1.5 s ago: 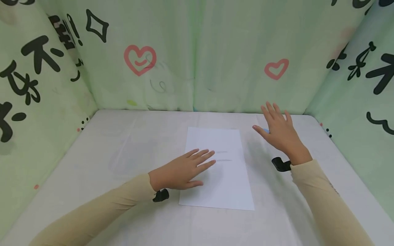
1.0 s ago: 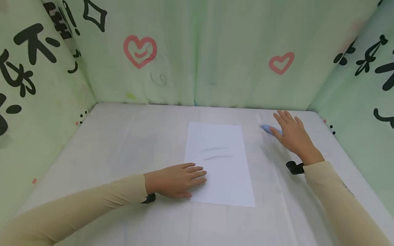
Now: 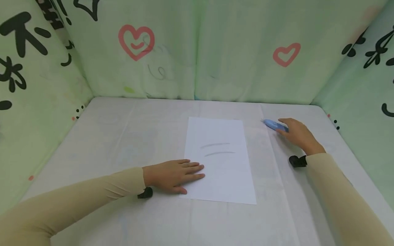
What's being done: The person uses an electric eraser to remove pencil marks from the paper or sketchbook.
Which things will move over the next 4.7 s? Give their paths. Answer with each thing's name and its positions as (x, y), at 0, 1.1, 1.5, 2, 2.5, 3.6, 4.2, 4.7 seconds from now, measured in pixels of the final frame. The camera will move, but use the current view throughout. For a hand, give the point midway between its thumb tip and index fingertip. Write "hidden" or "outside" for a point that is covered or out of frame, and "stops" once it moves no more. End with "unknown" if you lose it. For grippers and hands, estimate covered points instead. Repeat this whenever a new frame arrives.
blue electric eraser: (275, 126) (265, 128) (258, 131) (252, 134) (246, 143) (247, 147) stops
right hand: (280, 126) (263, 128) (261, 132) (257, 136) (252, 144) (252, 147) stops

